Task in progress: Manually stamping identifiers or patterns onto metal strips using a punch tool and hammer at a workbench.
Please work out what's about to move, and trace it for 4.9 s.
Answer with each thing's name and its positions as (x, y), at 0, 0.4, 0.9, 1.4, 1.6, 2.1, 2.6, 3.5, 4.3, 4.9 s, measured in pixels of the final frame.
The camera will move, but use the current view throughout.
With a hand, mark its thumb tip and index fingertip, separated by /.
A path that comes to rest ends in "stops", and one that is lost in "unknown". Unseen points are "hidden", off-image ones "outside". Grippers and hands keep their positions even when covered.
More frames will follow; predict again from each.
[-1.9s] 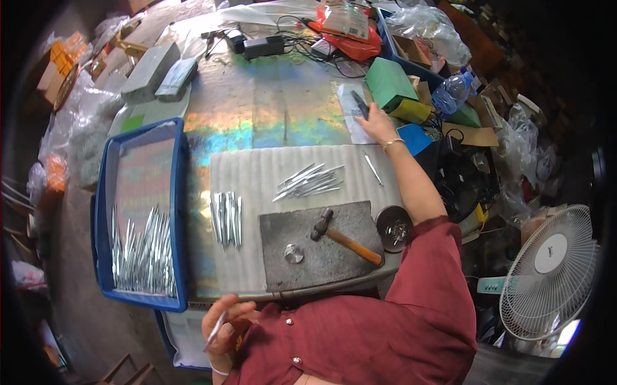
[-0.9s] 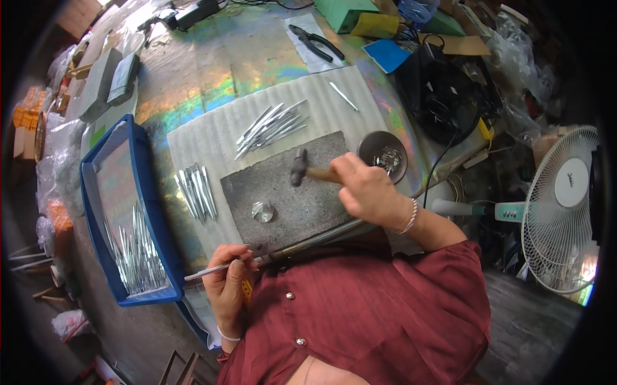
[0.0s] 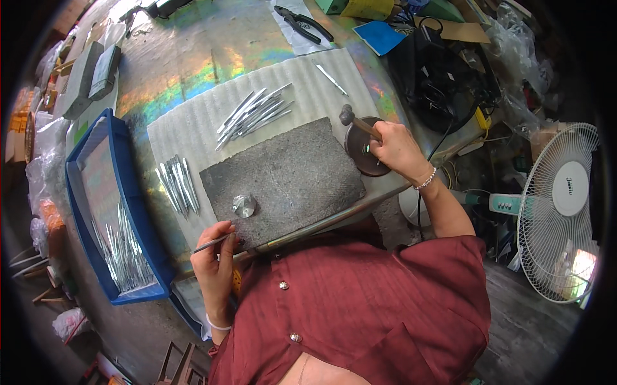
ball-peen hammer with wooden handle: (364, 127) (377, 115) (392, 110) (329, 148) (274, 181) (257, 203) (247, 239) (298, 176) (297, 177) (247, 234)
silver tapered metal tube: (212, 243) (210, 243) (201, 244) (211, 232) (209, 232) (211, 228) (210, 229) (202, 216) (220, 218) (237, 218)
left hand: (231, 237)/(226, 222) (232, 238)/(228, 225) (226, 240)/(225, 230) (224, 235)/(228, 230) (217, 237)/(226, 234) (210, 228)/(221, 227) (217, 225)/(230, 223) (229, 212)/(228, 209) (245, 211)/(242, 209) (256, 225)/(257, 212)
right hand: (376, 140)/(381, 136) (378, 135)/(382, 134) (383, 137)/(382, 131) (321, 193)/(319, 183) (267, 229)/(269, 222) (241, 238)/(245, 235) (240, 235)/(239, 227) (290, 198)/(288, 187) (290, 200)/(289, 188) (255, 247)/(235, 230)

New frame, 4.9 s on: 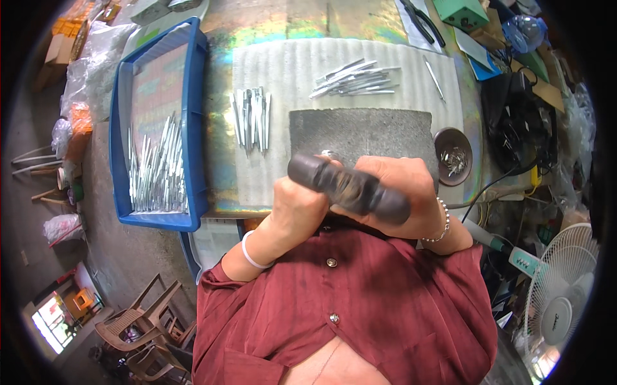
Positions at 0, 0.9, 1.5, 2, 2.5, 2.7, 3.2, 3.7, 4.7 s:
ball-peen hammer with wooden handle: (355, 191) (383, 214) (453, 252) (383, 211) (380, 144) (380, 150) stops
silver tapered metal tube: (317, 172) (347, 182) (347, 182) (343, 180) (252, 148) (258, 142) (242, 188) (339, 168) hidden
thin silver metal rod: (435, 80) (435, 80) (435, 80) (435, 80) (435, 80) (435, 80) (422, 118) (388, 193) (350, 179)
left hand: (330, 187)/(339, 173) (330, 176)/(339, 169) (324, 177)/(336, 174) (326, 177)/(336, 172) (266, 152)/(285, 155) (274, 148)/(288, 146) (265, 189)/(286, 186) (330, 182)/(344, 160) (341, 192)/(338, 186)
right hand: (348, 207)/(344, 183) (415, 232)/(406, 195) (448, 257)/(457, 222) (421, 231)/(404, 196) (403, 166)/(396, 138) (408, 153)/(404, 127) (431, 68)/(434, 61) (390, 176)/(383, 169) (341, 188)/(348, 180)

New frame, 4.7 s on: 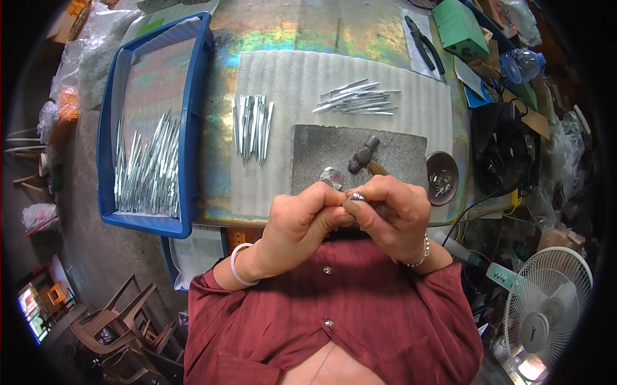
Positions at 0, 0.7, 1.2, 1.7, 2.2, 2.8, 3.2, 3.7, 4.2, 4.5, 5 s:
silver tapered metal tube: hidden (343, 211) (347, 203) (292, 190) (356, 200) (326, 231) (329, 227) (346, 222) (352, 218) (352, 214) (348, 215)
thin silver metal rod: (357, 197) (355, 167) (370, 170) (435, 103) stops
left hand: (345, 209)/(343, 202) (352, 181)/(352, 180) (356, 182)/(355, 175) (277, 183)/(274, 172) (329, 216)/(322, 210) (327, 240)/(322, 237) (329, 238)/(328, 237) (346, 233)/(351, 231) (356, 234)/(355, 227) (354, 237)/(338, 229) (349, 235)/(341, 227)
right hand: (349, 205)/(355, 198) (354, 155)/(360, 167) (388, 135)/(385, 146) (430, 79)/(433, 72) (361, 206)/(354, 195) (330, 208)/(330, 211) (329, 207)/(329, 209) (348, 205)/(344, 205) (357, 197)/(348, 198) (358, 199)/(346, 198) (354, 200)/(347, 201)

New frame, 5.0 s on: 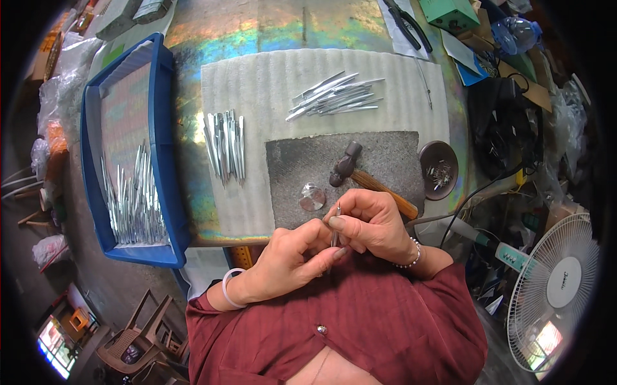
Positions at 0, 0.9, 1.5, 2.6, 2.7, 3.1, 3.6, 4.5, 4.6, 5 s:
ball-peen hammer with wooden handle: (367, 180) (367, 180) (367, 180) (367, 180) (367, 180) (367, 180) (367, 180) (367, 180) (367, 180) (356, 170)
silver tapered metal tube: (335, 234) (329, 244) (328, 247) (313, 244) (311, 245) (294, 215) (216, 172) (218, 153) (212, 154) hidden
left hand: (338, 253)/(329, 245) (335, 256)/(323, 252) (335, 250)/(322, 247) (314, 246)/(325, 242) (312, 246)/(323, 242) (271, 225)/(284, 207) (213, 152)/(214, 146) (210, 148)/(209, 136) (208, 151)/(205, 139) (194, 378)/(181, 357)
right hand: (338, 220)/(331, 220) (333, 218)/(326, 220) (337, 219)/(319, 221) (307, 219)/(305, 222) (304, 220)/(302, 222) (315, 209)/(309, 204) (337, 225)/(331, 206) (350, 221)/(346, 210) (357, 209)/(355, 198) (365, 191)/(363, 167)

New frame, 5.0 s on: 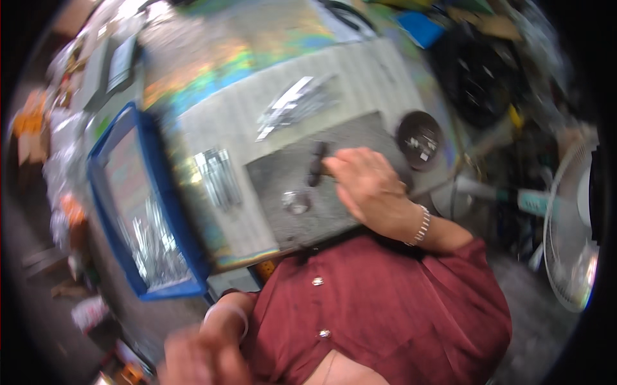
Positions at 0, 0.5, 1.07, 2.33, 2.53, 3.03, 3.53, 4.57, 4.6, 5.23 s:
ball-peen hammer with wooden handle: (328, 167) (338, 170) (333, 182) (336, 185) (333, 189) (337, 187) (436, 127) (435, 124) (436, 123) (406, 143)
silver tapered metal tube: hidden hidden hidden hidden hidden hidden (249, 104) (262, 232) (264, 231) (255, 209)
left hand: (209, 371)/(197, 354) outside outside (258, 133)/(260, 134) (261, 102)/(259, 95) (269, 108)/(265, 106) (234, 118)/(231, 116) (277, 229)/(275, 225) (278, 227)/(276, 223) (270, 213)/(280, 208)
right hand: (344, 184)/(333, 162) (347, 189)/(342, 169) (341, 197)/(339, 183) (344, 202)/(337, 181) (341, 204)/(332, 185) (343, 202)/(336, 181) (429, 134)/(430, 126) (425, 131)/(427, 130) (426, 130)/(427, 129) (389, 151)/(388, 148)

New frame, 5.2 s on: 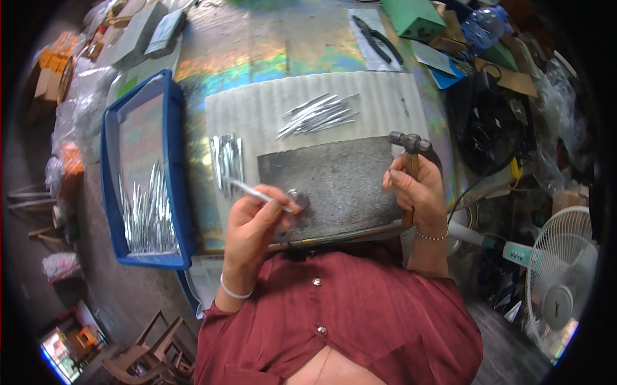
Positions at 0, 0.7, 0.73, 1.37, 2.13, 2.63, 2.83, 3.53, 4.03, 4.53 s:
ball-peen hammer with wooden handle: (412, 167) (339, 194) (339, 194) (336, 192) (302, 194) (326, 189) (346, 175) (344, 183) (341, 184) (338, 191)
silver tapered metal tube: (260, 195) (276, 193) (277, 193) (265, 203) (249, 199) (249, 199) (253, 196) (262, 203) (261, 201) (302, 222)
left hand: (274, 203)/(284, 200) (288, 204)/(297, 199) (288, 204)/(297, 199) (275, 212)/(284, 208) (277, 206)/(277, 198) (277, 204)/(277, 199) (281, 203)/(282, 199) (288, 204)/(290, 201) (289, 203)/(289, 199) (291, 214)/(300, 202)
right hand: (394, 172)/(394, 169) (320, 219)/(314, 205) (320, 219)/(314, 205) (316, 219)/(314, 197) (302, 212)/(303, 183) (321, 201)/(322, 175) (341, 192)/(338, 172) (336, 199)/(334, 177) (337, 200)/(333, 177) (330, 217)/(323, 189)

